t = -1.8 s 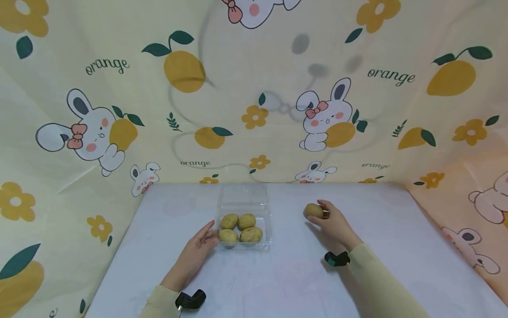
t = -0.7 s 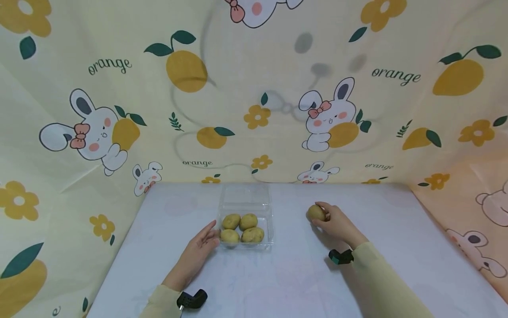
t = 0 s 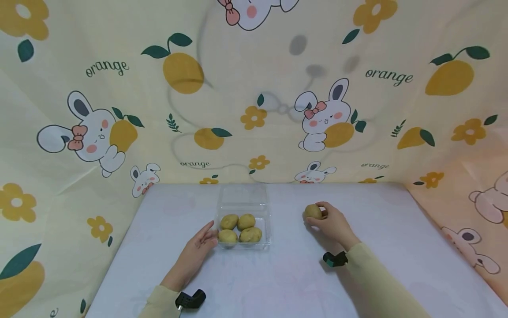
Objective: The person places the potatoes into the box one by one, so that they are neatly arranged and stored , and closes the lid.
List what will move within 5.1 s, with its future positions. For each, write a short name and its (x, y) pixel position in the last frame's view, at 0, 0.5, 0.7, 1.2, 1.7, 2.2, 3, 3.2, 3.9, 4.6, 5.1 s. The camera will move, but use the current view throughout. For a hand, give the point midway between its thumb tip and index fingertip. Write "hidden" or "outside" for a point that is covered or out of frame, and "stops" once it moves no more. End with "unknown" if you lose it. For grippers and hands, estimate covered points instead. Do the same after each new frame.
yellow-brown potato: (313, 212) (296, 207) (287, 207) (267, 212) (260, 216) (257, 218) stops
right hand: (315, 211) (298, 208) (290, 208) (270, 213) (263, 217) (260, 219) (262, 221) stops

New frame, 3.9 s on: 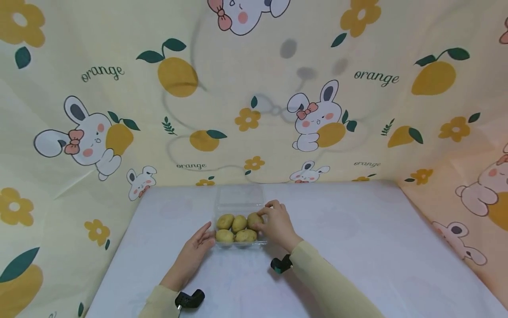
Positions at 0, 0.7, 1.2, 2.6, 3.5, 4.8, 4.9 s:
left hand: (217, 230) (218, 230) (218, 231) (215, 207) (219, 207) stops
right hand: (259, 221) (259, 221) (260, 218) (270, 201) stops

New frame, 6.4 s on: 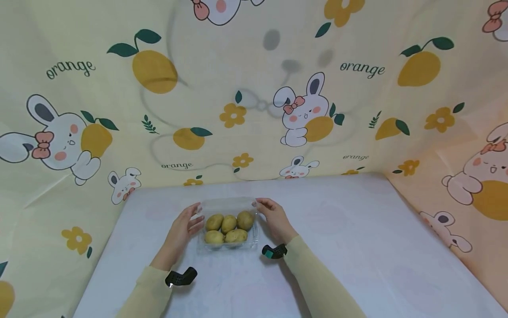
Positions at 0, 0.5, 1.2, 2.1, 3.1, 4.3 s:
left hand: (201, 205) (203, 211) (205, 222) (205, 233) (205, 237) (207, 237)
right hand: (261, 202) (261, 203) (262, 212) (262, 238) stops

